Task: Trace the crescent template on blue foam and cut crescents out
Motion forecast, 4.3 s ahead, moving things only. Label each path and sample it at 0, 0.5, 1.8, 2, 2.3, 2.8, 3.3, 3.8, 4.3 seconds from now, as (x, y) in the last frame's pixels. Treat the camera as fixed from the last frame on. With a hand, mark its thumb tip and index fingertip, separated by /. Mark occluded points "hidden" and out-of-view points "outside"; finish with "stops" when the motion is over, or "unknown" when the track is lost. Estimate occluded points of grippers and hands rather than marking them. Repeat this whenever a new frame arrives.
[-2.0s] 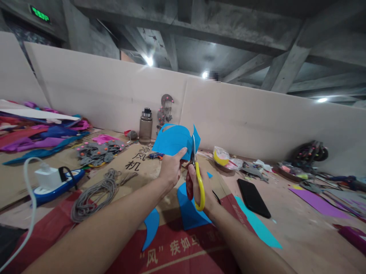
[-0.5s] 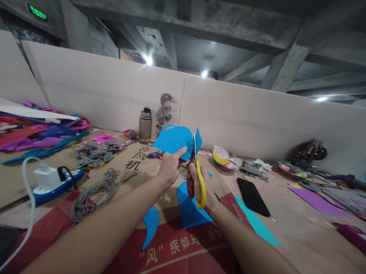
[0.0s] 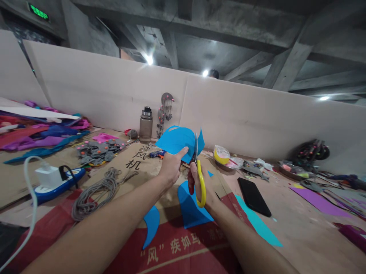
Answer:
left hand: (189, 147)/(181, 151) (190, 146)/(180, 152) (192, 147)/(185, 144) (192, 147)/(184, 145) (192, 148)/(186, 140) (192, 148)/(185, 136) (190, 148)/(185, 135) (185, 139)/(183, 136) (185, 141)/(181, 137)

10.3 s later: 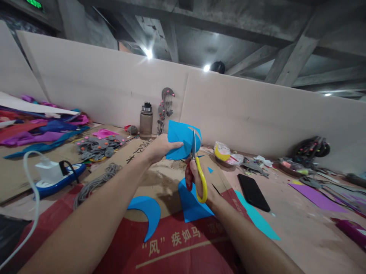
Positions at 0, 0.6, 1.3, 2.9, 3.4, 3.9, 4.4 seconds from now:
right hand: (192, 158)/(190, 168) (192, 159)/(190, 168) (192, 158)/(190, 168) (198, 155)/(194, 172) stops

